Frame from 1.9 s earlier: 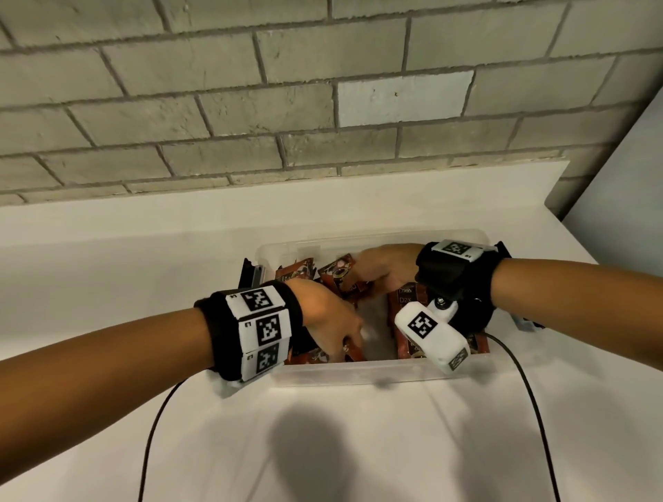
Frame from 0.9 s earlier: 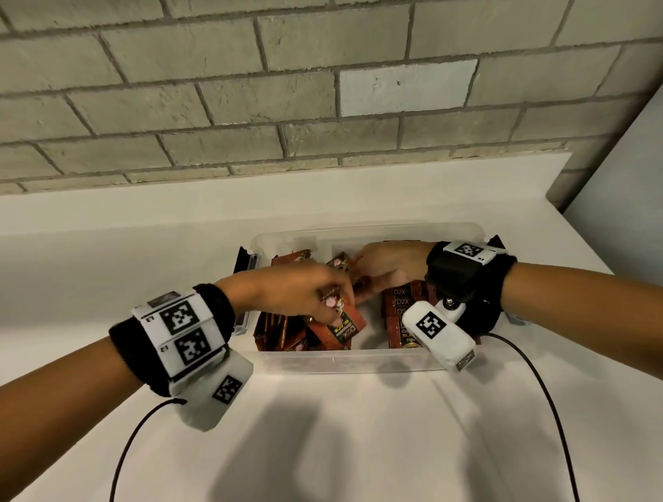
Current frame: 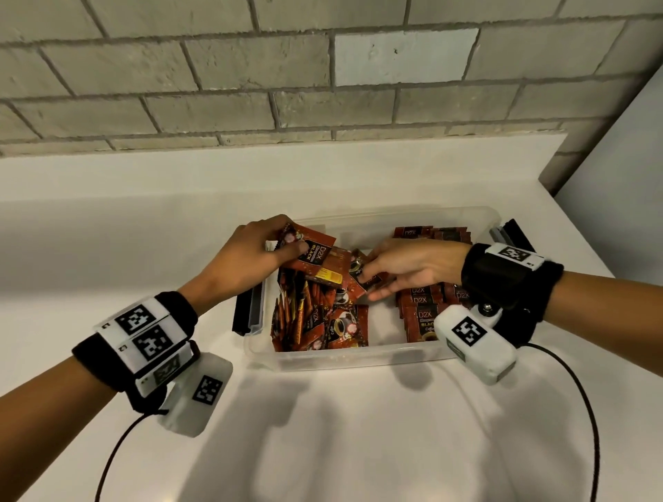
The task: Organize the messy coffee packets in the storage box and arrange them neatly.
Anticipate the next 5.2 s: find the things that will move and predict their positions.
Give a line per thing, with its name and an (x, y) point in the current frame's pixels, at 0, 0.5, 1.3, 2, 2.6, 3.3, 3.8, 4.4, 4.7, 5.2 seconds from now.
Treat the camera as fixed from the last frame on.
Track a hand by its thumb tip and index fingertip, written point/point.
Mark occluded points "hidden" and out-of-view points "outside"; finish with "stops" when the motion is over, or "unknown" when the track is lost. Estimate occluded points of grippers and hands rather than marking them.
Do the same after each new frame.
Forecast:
bunch of red coffee packets: (323, 262) (334, 262) (370, 241) (368, 246) (348, 259) (355, 253) (375, 268) (385, 267) (388, 272) (398, 268)
left hand: (307, 238)/(300, 240) (313, 230)/(300, 236) (309, 211)/(331, 208) (377, 245)/(378, 216) (364, 258)/(357, 226) (378, 275)/(358, 229) (381, 268)/(375, 242) (379, 274)/(377, 253) (387, 277)/(384, 256) (386, 283)/(377, 251)
right hand: (360, 284)/(355, 276) (343, 266)/(346, 259) (398, 233)/(370, 226) (389, 210)/(380, 200) (410, 294)/(389, 275) (446, 254)/(432, 234) (421, 266)/(400, 233) (441, 258)/(425, 221) (427, 270)/(407, 232) (434, 269)/(423, 237)

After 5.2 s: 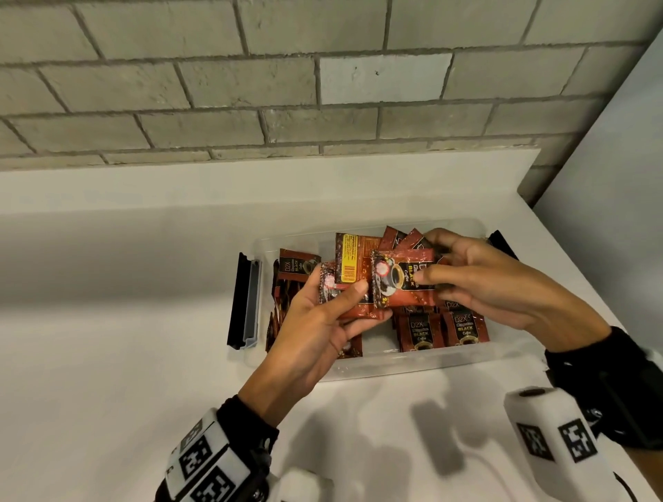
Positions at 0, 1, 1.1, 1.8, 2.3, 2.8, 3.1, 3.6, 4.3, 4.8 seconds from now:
bunch of red coffee packets: (378, 274) (343, 271) (367, 276) (373, 281) (364, 273) (355, 289) (361, 292) (372, 288) (381, 288) (374, 283)
left hand: (366, 288)/(358, 259) (335, 277)/(336, 263) (342, 282)/(339, 262) (366, 275)/(371, 259) (360, 269)/(368, 254) (291, 241)/(356, 235) (346, 262)/(390, 258) (349, 272)/(364, 252) (349, 282)/(352, 238) (365, 284)/(362, 246)
right hand: (412, 276)/(402, 246) (435, 279)/(423, 259) (428, 283)/(421, 246) (388, 285)/(380, 220) (388, 267)/(379, 231) (384, 275)/(372, 240) (389, 273)/(373, 240) (395, 265)/(379, 251) (412, 267)/(391, 253) (399, 268)/(381, 243)

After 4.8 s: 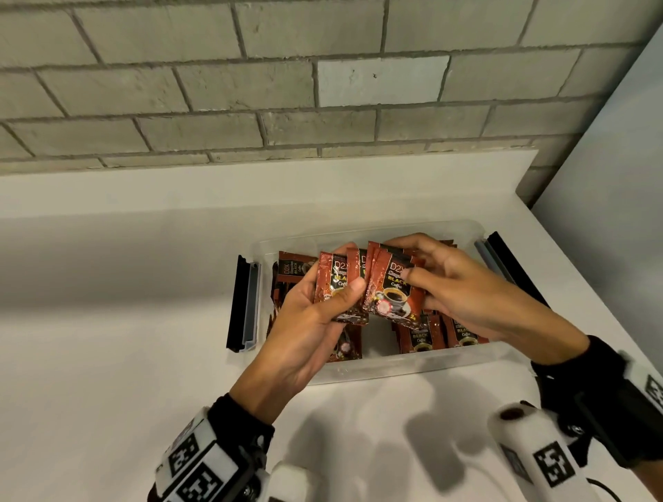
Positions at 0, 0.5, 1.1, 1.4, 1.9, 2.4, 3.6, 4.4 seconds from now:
bunch of red coffee packets: (373, 285) (364, 253) (361, 190) (377, 226) (393, 246) (374, 247) (376, 247) (370, 246)
loose pile of red coffee packets: (290, 282) (290, 282) (290, 282) (290, 282) (315, 319) (318, 317) (314, 342) (316, 319)
left hand: (364, 286)/(360, 248) (388, 284)/(375, 232) (377, 229)/(392, 216) (357, 285)/(350, 279) (338, 274)/(343, 281) (364, 224)/(372, 195) (354, 351)/(351, 326) (381, 263)/(366, 236)
right hand: (398, 270)/(379, 245) (349, 235)/(342, 185) (355, 215)/(343, 194) (377, 237)/(372, 224) (398, 257)/(383, 238) (380, 256)/(363, 237) (375, 259)/(369, 239) (375, 261)/(362, 238)

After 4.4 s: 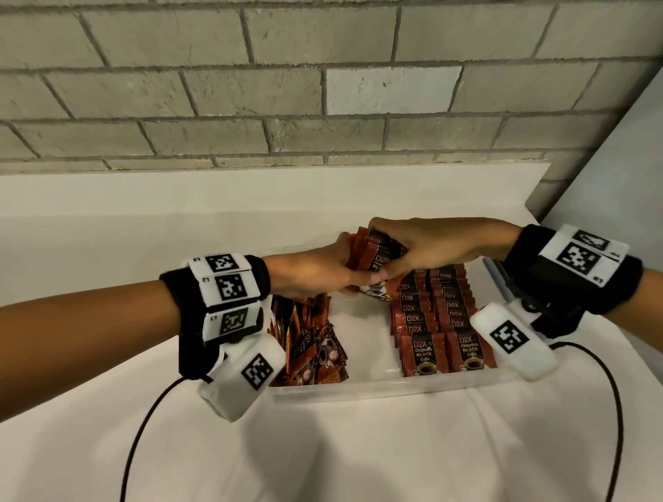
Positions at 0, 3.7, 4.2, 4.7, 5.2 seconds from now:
bunch of red coffee packets: (375, 261) (368, 289) (371, 293) stops
left hand: (385, 279)/(371, 249) (363, 287)/(379, 280) stops
right hand: (380, 277)/(367, 252) (394, 288)/(379, 283) (406, 267)/(388, 264) (387, 259)/(375, 261) (389, 259)/(377, 261)

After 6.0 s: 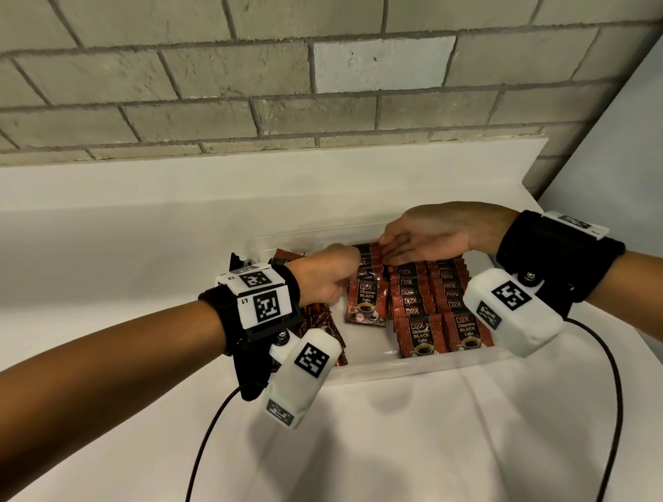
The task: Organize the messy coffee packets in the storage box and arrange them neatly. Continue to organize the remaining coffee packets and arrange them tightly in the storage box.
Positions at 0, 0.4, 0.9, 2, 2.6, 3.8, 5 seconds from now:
bunch of red coffee packets: (368, 287) (366, 288) (367, 286) (365, 296) (362, 289) (364, 282) (364, 269)
left hand: (357, 276)/(371, 267) (355, 272)/(369, 264) (346, 294)/(361, 280) (342, 304)/(369, 287) (341, 300)/(364, 285) (348, 295)/(367, 298) (356, 308)/(373, 303)
right hand: (381, 244)/(370, 248) (377, 243)/(369, 246) (390, 266)/(395, 267) (371, 288)/(378, 283) (394, 294)/(359, 320) (408, 252)/(391, 258) (397, 270)/(361, 274)

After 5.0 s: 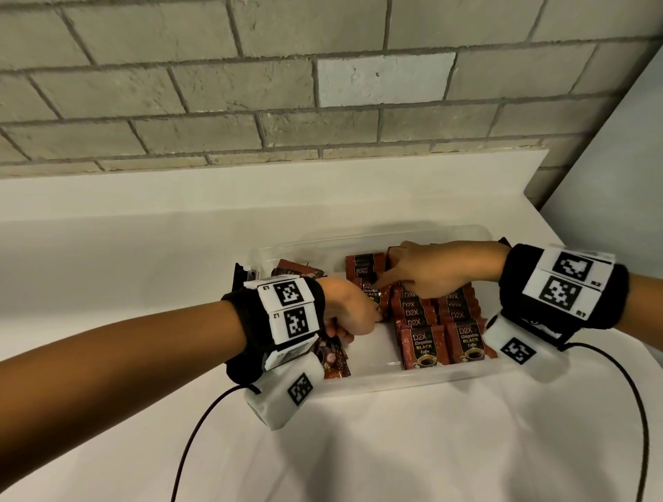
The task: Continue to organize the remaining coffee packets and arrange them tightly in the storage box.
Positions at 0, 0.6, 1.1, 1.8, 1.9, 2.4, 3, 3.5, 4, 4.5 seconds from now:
bunch of red coffee packets: (367, 279) (361, 296) (358, 297) (365, 309) (365, 309) (365, 309) hidden hidden hidden hidden
handful of red and orange coffee packets: hidden (299, 299) (303, 312) (291, 305) (284, 297) (337, 267) (360, 332) (346, 304) (347, 295) (321, 292)
left hand: (359, 318)/(375, 314) (271, 288)/(322, 314) (293, 343)/(327, 330) (288, 295)/(297, 293) (278, 279)/(288, 277) (299, 250)/(306, 244) (377, 314)/(403, 306) (347, 302)/(370, 282) (337, 285)/(346, 275) (356, 308)/(351, 275)
right hand: (399, 280)/(364, 284) (365, 303)/(364, 309) (352, 313)/(352, 320) (298, 288)/(312, 291) (293, 280)/(304, 285) (385, 236)/(378, 228) (373, 338)/(371, 296) (388, 302)/(381, 276) (409, 277)/(412, 255) (401, 321)/(380, 309)

